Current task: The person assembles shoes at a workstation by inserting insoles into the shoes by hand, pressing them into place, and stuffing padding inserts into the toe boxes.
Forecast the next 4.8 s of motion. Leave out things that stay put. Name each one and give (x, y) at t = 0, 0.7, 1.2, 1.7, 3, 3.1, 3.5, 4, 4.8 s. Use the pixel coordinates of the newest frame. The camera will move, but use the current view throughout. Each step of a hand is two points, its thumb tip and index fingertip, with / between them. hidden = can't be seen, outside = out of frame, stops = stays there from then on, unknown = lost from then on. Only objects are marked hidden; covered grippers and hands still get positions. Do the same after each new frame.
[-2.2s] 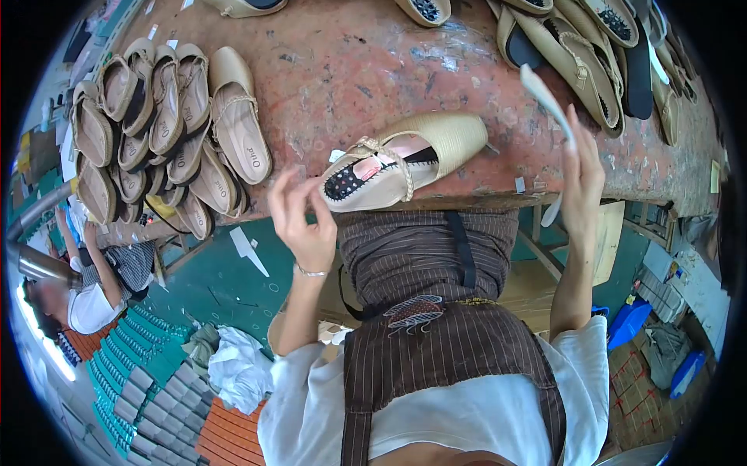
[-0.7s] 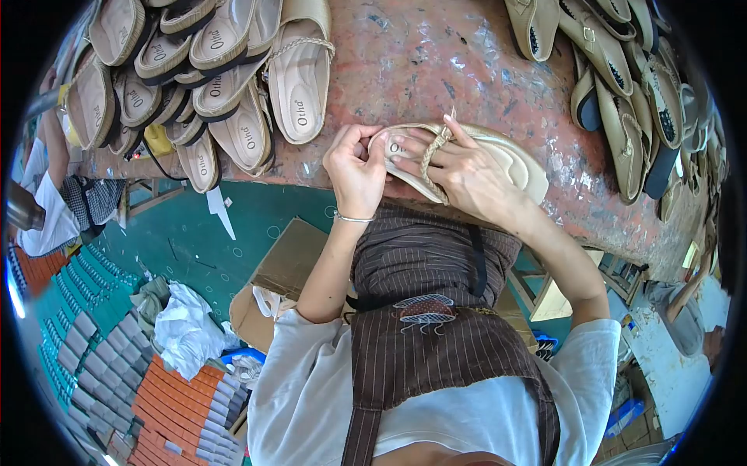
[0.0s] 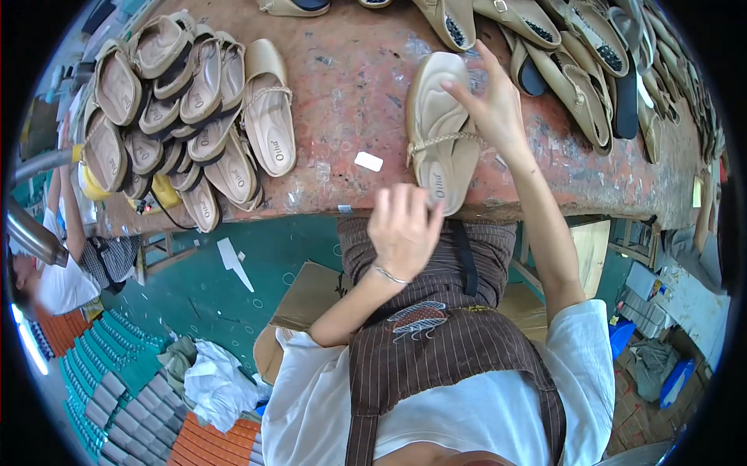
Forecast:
beige mule shoe with braided strap: (442, 134) (436, 123) (436, 124) (431, 118) hidden hidden hidden hidden hidden
beige insole with white underside: (444, 134) (436, 137) (441, 118) hidden hidden hidden hidden hidden hidden
beige mule shoe with braided strap: (446, 20) (446, 20) (446, 20) (446, 20) outside outside (438, 156) (431, 157) (418, 157)
beige insole with white underside: hidden hidden hidden hidden (650, 87) (639, 153) (566, 160) (461, 158) (424, 154)
left hand: (437, 204)/(421, 197) (460, 204)/(446, 168) (461, 207)/(457, 172) (460, 207)/(448, 173) (435, 8)/outside (421, 26)/outside (379, 149)/(368, 131) (382, 165)/(348, 142) (367, 157)/(350, 148)
right hand: (456, 80)/(461, 51) (444, 153)/(430, 121) (436, 163)/(435, 124) (433, 121)/(435, 121) (670, 126)/(642, 58) (635, 159)/(626, 123) (576, 163)/(555, 131) (456, 169)/(442, 156) (414, 170)/(405, 158)

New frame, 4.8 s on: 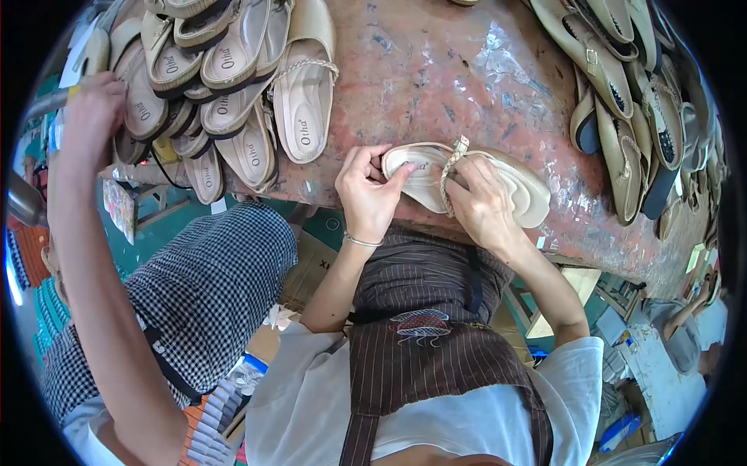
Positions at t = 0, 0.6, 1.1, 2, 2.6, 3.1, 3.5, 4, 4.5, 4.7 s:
beige mule shoe with braided strap: (458, 181) (465, 181) (494, 164) (491, 144) (486, 141) (487, 139) (483, 145) (487, 127) (489, 122) (486, 119)
beige insole with white underside: (466, 182) (473, 180) (495, 164) (494, 157) hidden hidden hidden hidden hidden hidden
left hand: (405, 165)/(389, 150) (388, 156)/(388, 151) (457, 226)/(441, 225) (481, 223)/(483, 182) (479, 225)/(479, 191) (475, 226)/(475, 193) (502, 276)/(510, 225) outside outside outside
right hand: (451, 195)/(446, 181) (443, 199)/(427, 184) (544, 137)/(572, 111) (485, 183)/(484, 147) (484, 156)/(490, 124) (465, 155)/(481, 125) (481, 137)/(488, 125) (461, 94)/(468, 80) (459, 88)/(464, 74) (457, 90)/(462, 76)

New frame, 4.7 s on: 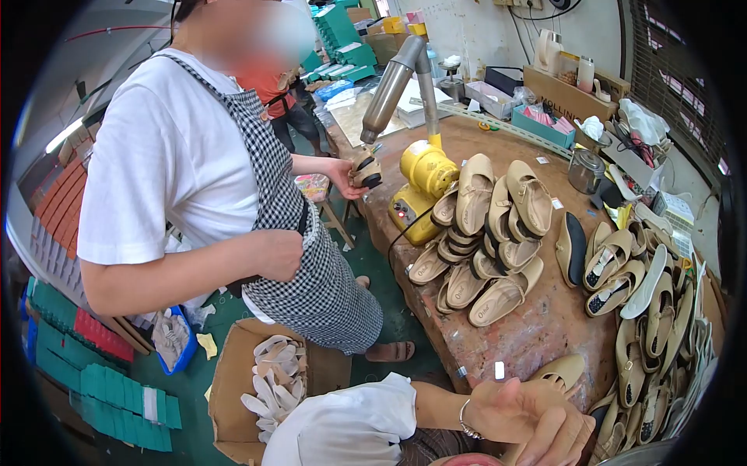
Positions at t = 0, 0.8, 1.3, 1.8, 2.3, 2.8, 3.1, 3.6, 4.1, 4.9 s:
left hand: (506, 378)/outside (542, 427)/outside (549, 433)/outside (526, 401)/(546, 462) (420, 431)/outside (371, 459)/outside outside outside outside (525, 427)/(532, 416)
right hand: (553, 354)/(560, 350) (552, 353)/(559, 349) (536, 358)/(543, 352) (524, 356)/(530, 350) (526, 365)/(532, 357) (538, 362)/(543, 353) (542, 356)/(548, 346) (542, 354)/(548, 344) (529, 359)/(536, 350) (544, 425)/(551, 407)

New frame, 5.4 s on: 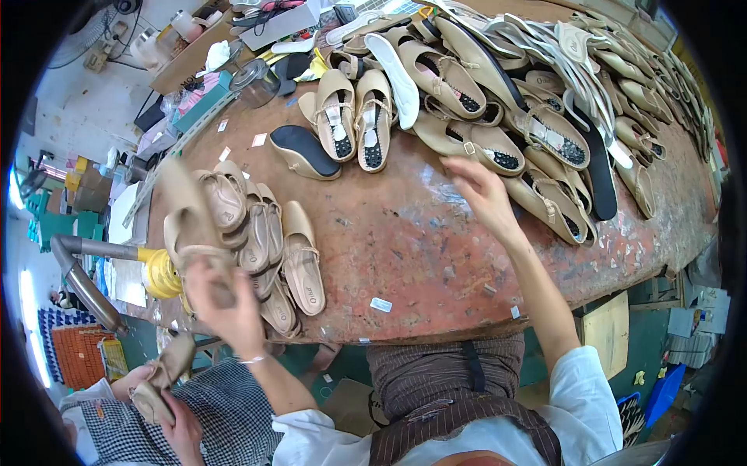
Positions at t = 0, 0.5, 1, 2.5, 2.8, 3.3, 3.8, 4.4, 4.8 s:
beige mule shoe with braided strap: (442, 79) (442, 79) (442, 79) (425, 301) (419, 296) (415, 294) (417, 297) (432, 273) (435, 258)
beige insole with white underside: (396, 79) (411, 115) (457, 235) (480, 291) (438, 294) (415, 291) (417, 292) (430, 274) (437, 288)
left hand: (241, 272)/(228, 273) (236, 265)/(201, 241) (475, 201)/(473, 167) (379, 317)/(363, 304) (386, 306)/(363, 290) (383, 304)/(365, 288) (370, 292)/(366, 285) (404, 316)/(397, 323) (466, 312)/(452, 277)
right hand: (460, 183)/(445, 163) (432, 160)/(429, 152) (466, 271)/(467, 237) (485, 303)/(472, 286) (436, 307)/(426, 300) (405, 304)/(398, 297) (407, 311)/(386, 300) (448, 261)/(442, 252) (447, 296)/(444, 283)

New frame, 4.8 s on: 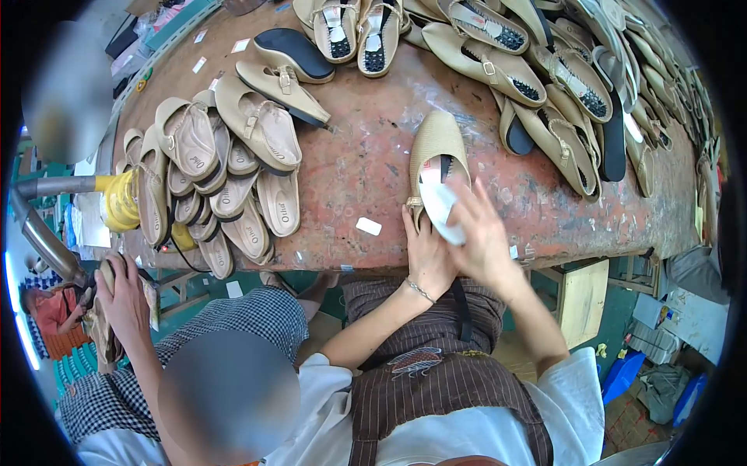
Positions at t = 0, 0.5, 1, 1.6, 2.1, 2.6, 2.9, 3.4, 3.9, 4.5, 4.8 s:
beige mule shoe with braided strap: (438, 177) (439, 173) (428, 185) (426, 183) (426, 181) (432, 176) (431, 179) (430, 176) (430, 175) (404, 164) (388, 158)
beige insole with white underside: (441, 210) (441, 180) hidden hidden hidden hidden hidden hidden hidden hidden hidden
left hand: (464, 245)/(453, 203) (460, 254)/(448, 217) (451, 255)/(443, 228) (457, 249)/(449, 217) (465, 250)/(449, 214) (458, 241)/(451, 217) stops
right hand: (452, 222)/(450, 204) (438, 197)/(431, 166) (433, 206)/(432, 170) (433, 175)/(438, 168) (433, 173)/(440, 168) (428, 169)/(433, 169) (427, 167)/(431, 167) (423, 169)/(427, 167) (428, 169)/(431, 166) (434, 174)/(438, 170) (442, 183)/(433, 163)

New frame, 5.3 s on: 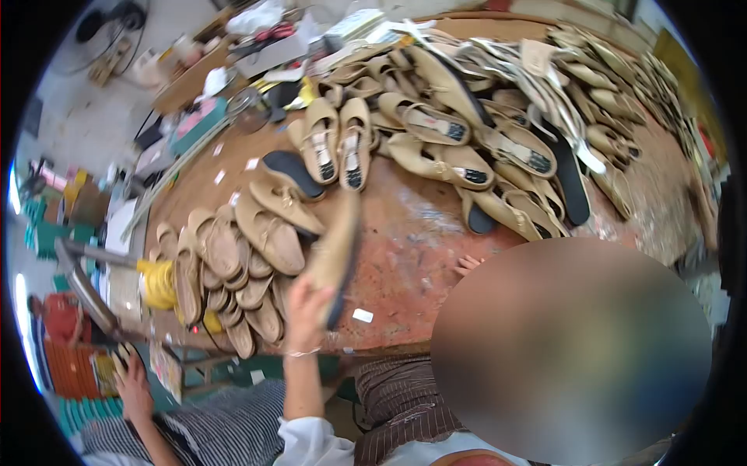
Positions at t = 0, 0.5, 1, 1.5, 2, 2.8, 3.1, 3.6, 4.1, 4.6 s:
beige mule shoe with braided strap: (333, 259) (191, 263) (199, 251) (199, 251) (199, 251) (199, 251) (199, 251) (199, 251) hidden hidden
beige mule shoe with braided strap: (423, 119) (423, 119) (423, 119) (423, 119) (408, 162) (360, 277) (360, 277) (360, 277) (354, 212) (370, 122)
beige insole with white underside: hidden hidden hidden (528, 82) (576, 151) (470, 266) (433, 230) (342, 164) stops
beige insole with white underside: hidden hidden hidden (556, 105) (548, 230) (471, 310) (505, 315) (506, 311) (488, 279) (490, 271)
left hand: (330, 289)/(324, 273) (214, 262)/(210, 269) (268, 275)/(233, 261) (428, 152)/(416, 148) (382, 170)/(377, 167) (454, 319)/(444, 278) (361, 257)/(380, 243) (393, 285)/(360, 235) (359, 251)/(320, 221) (453, 300)/(561, 284)
right hand: (468, 279)/(459, 269) (464, 283)/(455, 273) (557, 127)/(554, 111) (570, 140)/(568, 113) (550, 233)/(550, 217) (481, 331)/(465, 292) (502, 325)/(488, 292) (512, 292)/(499, 273) (492, 255)/(482, 244) (496, 253)/(475, 248)

